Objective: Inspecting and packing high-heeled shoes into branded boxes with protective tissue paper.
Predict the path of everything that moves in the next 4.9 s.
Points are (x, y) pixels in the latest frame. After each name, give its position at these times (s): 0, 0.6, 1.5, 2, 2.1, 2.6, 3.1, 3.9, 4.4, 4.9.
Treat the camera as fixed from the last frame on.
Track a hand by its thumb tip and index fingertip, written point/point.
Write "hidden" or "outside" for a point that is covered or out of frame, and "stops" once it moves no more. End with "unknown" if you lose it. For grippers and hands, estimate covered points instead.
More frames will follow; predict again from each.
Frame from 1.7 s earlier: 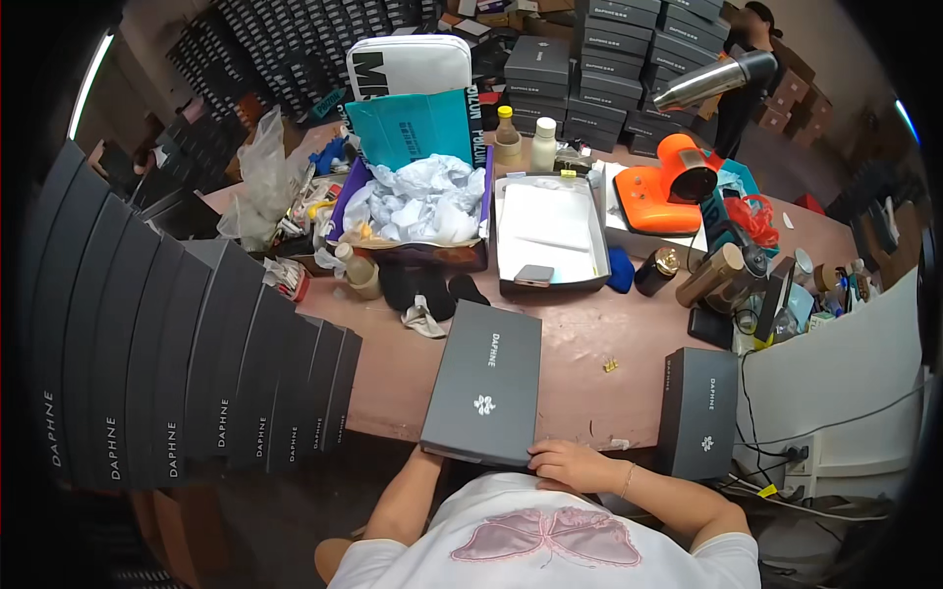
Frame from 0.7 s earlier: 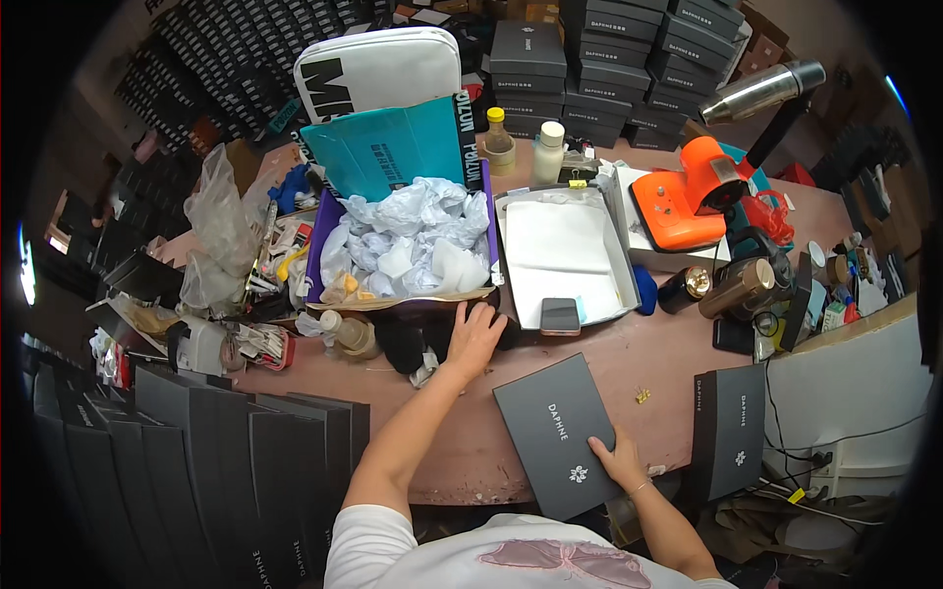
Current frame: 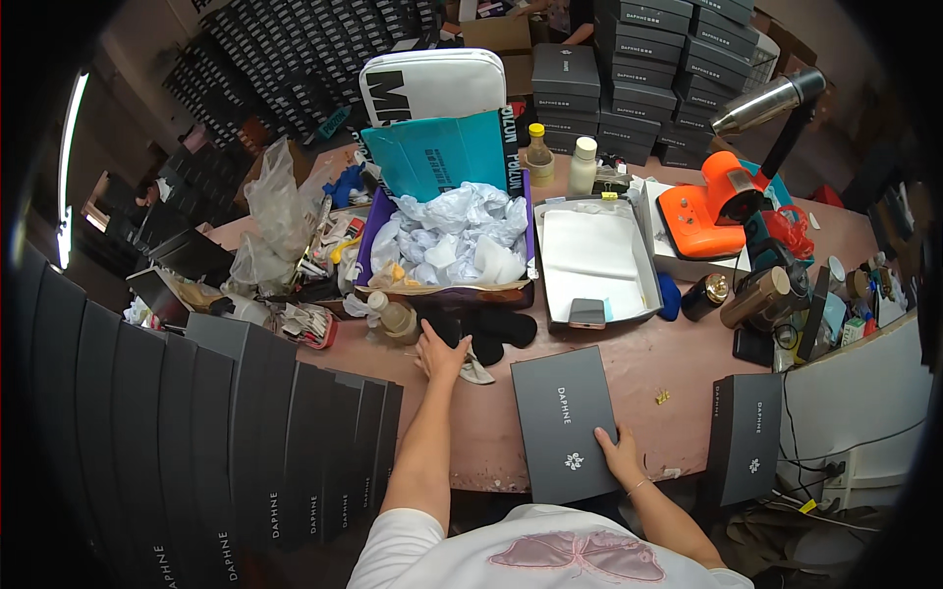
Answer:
dark grey Daphne shoebox lid: (566, 424) (570, 426) (571, 426) (571, 425) (570, 426) (569, 427) (571, 422) (572, 425) (553, 423) (496, 437)
grey shoebox base with white interior: (566, 428) (568, 424) (564, 427) (565, 427) (564, 427) (562, 428) (563, 430) (564, 429) (551, 432) (542, 439)
black oval sponge pad: (439, 325) (418, 207) (401, 216) stops
black oval sponge pad: (483, 343) (492, 344) (454, 238) stops
black oval sponge pad: (510, 327) (510, 327) (489, 346) (471, 346) (456, 340) (421, 347) (428, 335) (456, 320) stops
left hand: (462, 339)/(423, 322) (510, 343)/(518, 315) (501, 368)/(488, 335) (470, 342)/(458, 327) (460, 345)/(446, 322) (447, 363)/(433, 356) (439, 345)/(415, 333) (438, 314)/(436, 325) (516, 436)/(510, 433) (446, 454)/(436, 438)
right hand: (596, 431)/(610, 425) (598, 435)/(613, 429) (601, 433)/(615, 428) (601, 431)/(613, 426) (601, 431)/(613, 426) (600, 433)/(612, 429) (601, 429)/(612, 424) (603, 432)/(614, 427) (585, 431)/(599, 426) (510, 482)/(515, 459)

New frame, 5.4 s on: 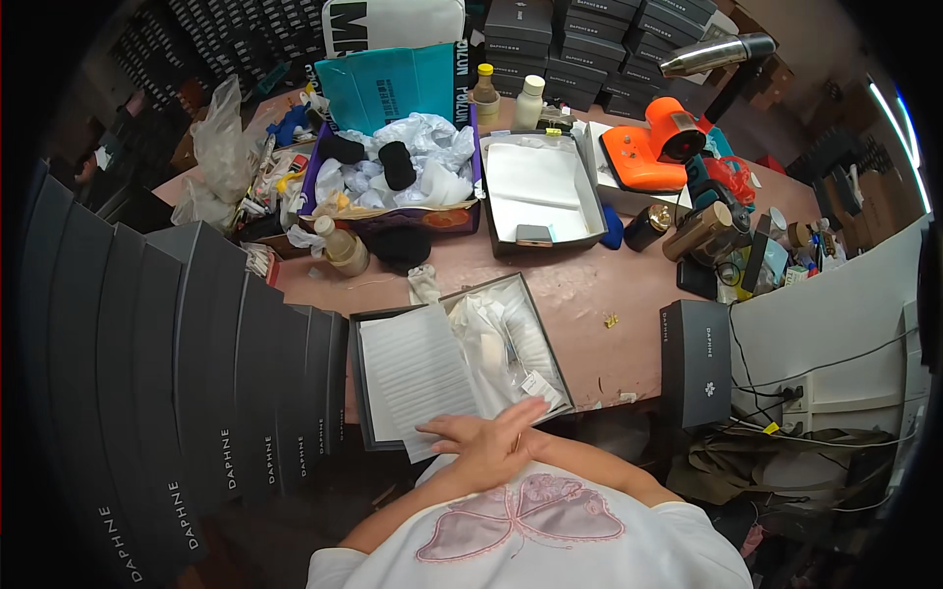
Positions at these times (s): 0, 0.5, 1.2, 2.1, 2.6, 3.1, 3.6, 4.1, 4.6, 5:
grey shoebox base with white interior: (508, 350) (508, 350) (508, 350) (508, 350) (508, 350) (508, 350) (508, 350) (508, 350) (508, 350) (486, 347)
white ribbed foam sheet: (417, 371) (409, 364) (406, 362) (406, 362) (406, 362) (406, 362) (406, 362) (406, 362) (406, 362) (417, 341)
white ribbed foam sheet: (530, 336) (530, 336) (530, 336) (530, 336) (502, 331) (490, 352) (571, 317) (572, 307) (547, 302) (547, 302)
cream satin high-heeled shoe: (491, 346) (485, 340) (483, 362) (584, 344) (577, 329) (564, 327) (575, 335) stops
white translucent shoe wrapping bag: (495, 350) (490, 347) (485, 369) (586, 347) (579, 333) (564, 331) (580, 341) stops
small yellow binder clip: (610, 320) (610, 320) (610, 320) (610, 320) (610, 320) (610, 320) (603, 324) (592, 238) (581, 237) (581, 237)
white paper product tag: (539, 387) (493, 365) (440, 338) (485, 366) (480, 367) (475, 368) stops
left hand: (523, 435)/(521, 403) (460, 392)/(454, 357) (428, 348)/(429, 341) (468, 380)/(471, 368) (476, 405)/(470, 393) (495, 402)/(501, 381) (570, 393)/(570, 365) (554, 385)/(555, 360) (532, 386)/(527, 364) (456, 377)/(441, 363)
right hand: (458, 447)/(446, 426) (531, 392)/(533, 378) (493, 403)/(500, 393) (596, 370)/(589, 343) (513, 364)/(510, 353) (570, 345)/(574, 323) (606, 319)/(609, 316) (594, 241)/(599, 235) (568, 254)/(567, 215) (495, 327)/(490, 293)

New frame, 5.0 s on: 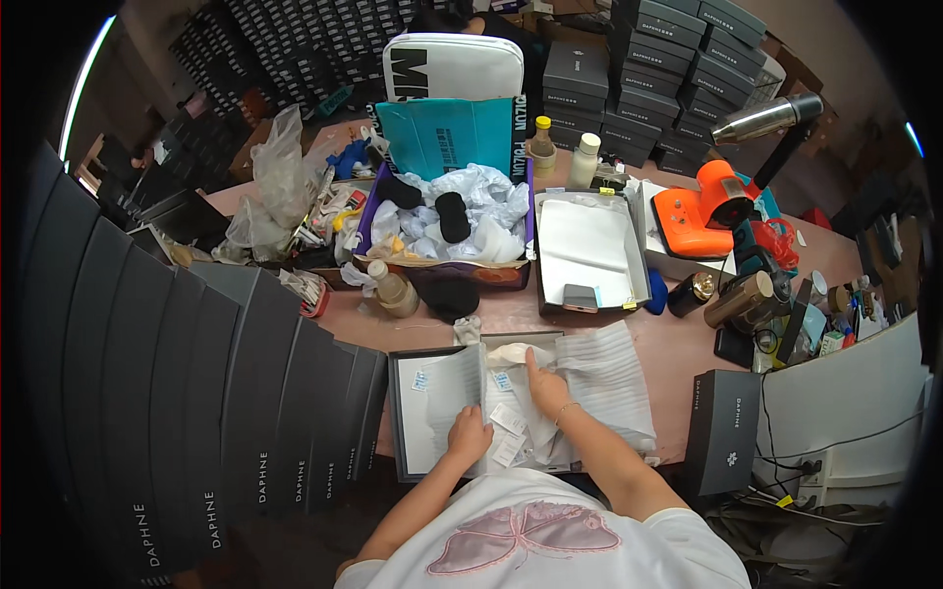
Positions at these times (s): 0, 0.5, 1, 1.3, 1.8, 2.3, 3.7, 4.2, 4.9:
cream satin high-heeled shoe: (530, 386) (530, 386) (530, 386) (520, 389) (489, 380) (498, 401) (481, 451) (486, 442) (477, 441)
white translucent shoe wrapping bag: (535, 405) (535, 405) (535, 405) (522, 399) (484, 363) (512, 407) (406, 421) stops
left hand: (490, 424)/(477, 409) (493, 414)/(487, 403) (493, 422)/(473, 401) (507, 456)/(505, 444) (492, 382)/(499, 370) (452, 358)/(478, 357) (455, 419)/(494, 428) (457, 420)/(484, 416) (449, 422)/(467, 416)
right hand: (535, 382)/(534, 349) (576, 417)/(588, 387) (554, 414)/(566, 384) (524, 390)/(527, 356) (545, 395)/(549, 378) (552, 417)/(548, 399) (490, 424)/(488, 408) (486, 434)/(491, 408) (473, 443)/(484, 419)

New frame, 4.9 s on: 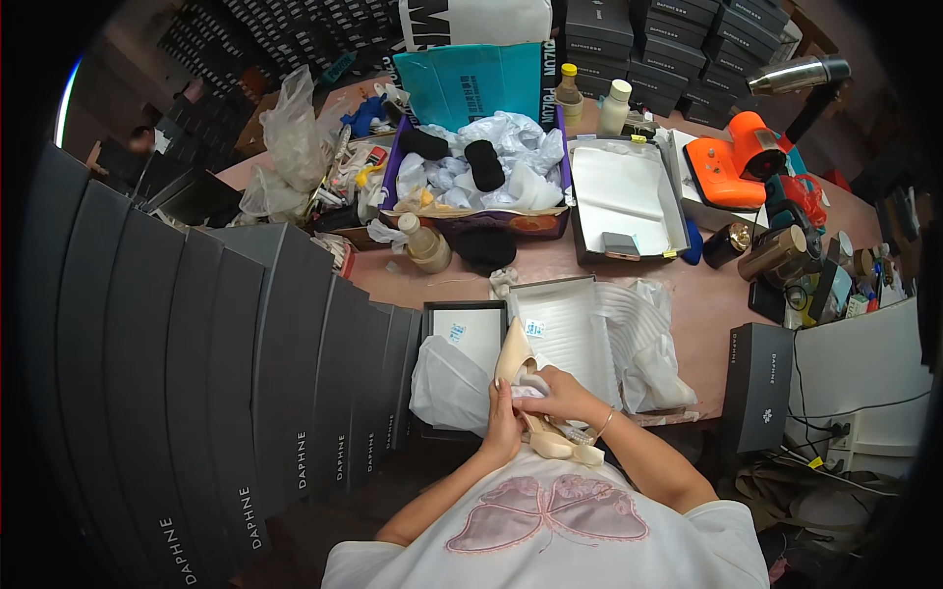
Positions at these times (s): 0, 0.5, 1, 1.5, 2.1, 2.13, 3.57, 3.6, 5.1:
cream satin high-heeled shoe: (528, 398) (529, 399) (532, 395) (535, 424) (547, 408) (549, 408) (500, 392) (496, 393) (518, 385)
crumpled white paper toe stuffing: (530, 383) (562, 333) (562, 333) (562, 333) (562, 333) (562, 333) (557, 332) (554, 339) (532, 363)
left hand: (494, 379)/(511, 372) (491, 379)/(523, 378) (492, 366)/(521, 356) (507, 336)/(512, 332) (524, 348)/(524, 336) (527, 347)/(528, 335) (465, 370)/(504, 371) (464, 372)/(503, 371) (502, 381)/(500, 369)
right hand: (521, 401)/(530, 374) (532, 392)/(534, 387) (497, 376)/(514, 371) (493, 386)/(499, 394) (538, 426)/(524, 401) (540, 425)/(525, 399) (552, 353)/(544, 340) (549, 359)/(541, 345) (516, 373)/(522, 363)

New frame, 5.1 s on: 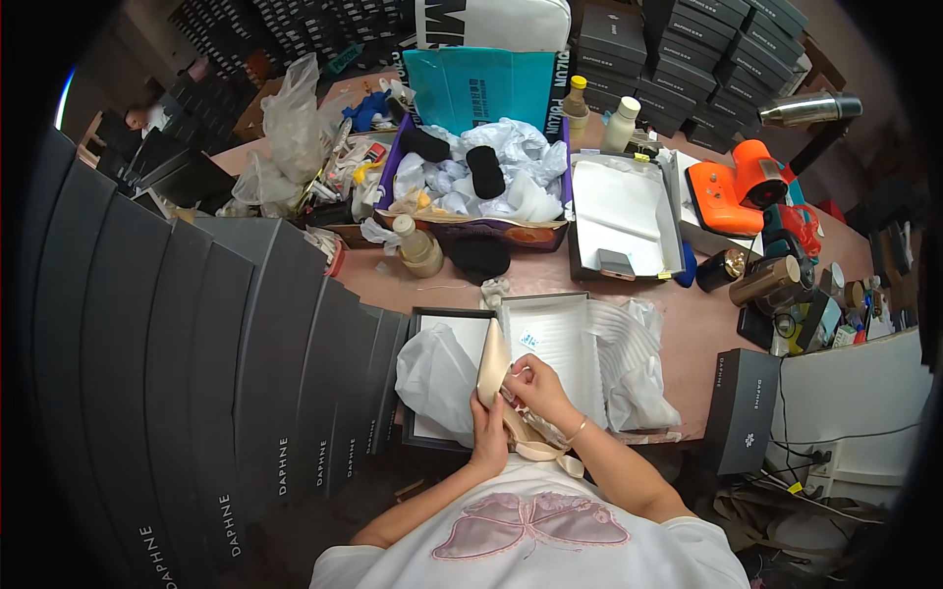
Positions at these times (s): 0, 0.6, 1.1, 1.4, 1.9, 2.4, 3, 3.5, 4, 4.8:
cream satin high-heeled shoe: (641, 374) (641, 374) (650, 372) (616, 357) (537, 356) (570, 351) (544, 425) (534, 422) (504, 408) (515, 399)
cream satin high-heeled shoe: (507, 402) (520, 403) (479, 347) stops
white translucent shoe wrapping bag: (641, 378) (641, 378) (651, 372) (615, 364) (501, 406) (496, 363) (561, 352) stops
crumpled white paper toe stuffing: (519, 377) (517, 374) (481, 337) stops
left hand: (487, 392)/(486, 380) (503, 394)/(516, 396) (565, 414)/(556, 373) (565, 393)/(565, 378) (476, 382)/(489, 373) (429, 376)/(449, 366) (539, 366)/(571, 391) (497, 387)/(531, 384) (466, 379)/(506, 378) (480, 377)/(511, 368)
right hand: (502, 386)/(508, 376) (513, 383)/(522, 357) (656, 401)/(657, 395) (582, 415)/(584, 393) (536, 443)/(531, 407) (603, 379)/(620, 351) (589, 395)/(582, 354) (522, 391)/(528, 380) (531, 372)/(531, 363) (480, 390)/(497, 377)

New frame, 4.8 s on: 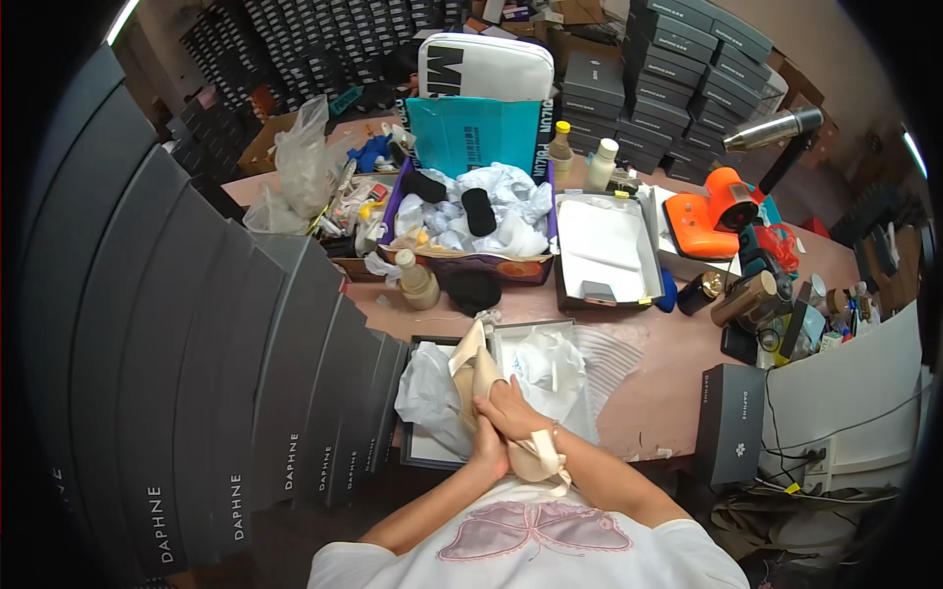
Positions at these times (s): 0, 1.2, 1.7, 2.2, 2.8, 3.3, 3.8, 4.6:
cream satin high-heeled shoe: (507, 418) (525, 438) (528, 437) (488, 432) (511, 434) (506, 433) (503, 429) (515, 421)
left hand: (473, 399)/(502, 391) (510, 380)/(507, 369) (510, 369)/(516, 364) (458, 411)/(500, 412) (474, 414)/(511, 413) (486, 415)/(510, 413) (480, 407)/(512, 407) (488, 399)/(513, 398)
right hand: (474, 410)/(489, 400) (495, 435)/(498, 405) (492, 433)/(503, 401) (521, 421)/(518, 410) (502, 449)/(500, 436) (496, 419)/(495, 411) (515, 413)/(505, 394) (509, 416)/(507, 394)

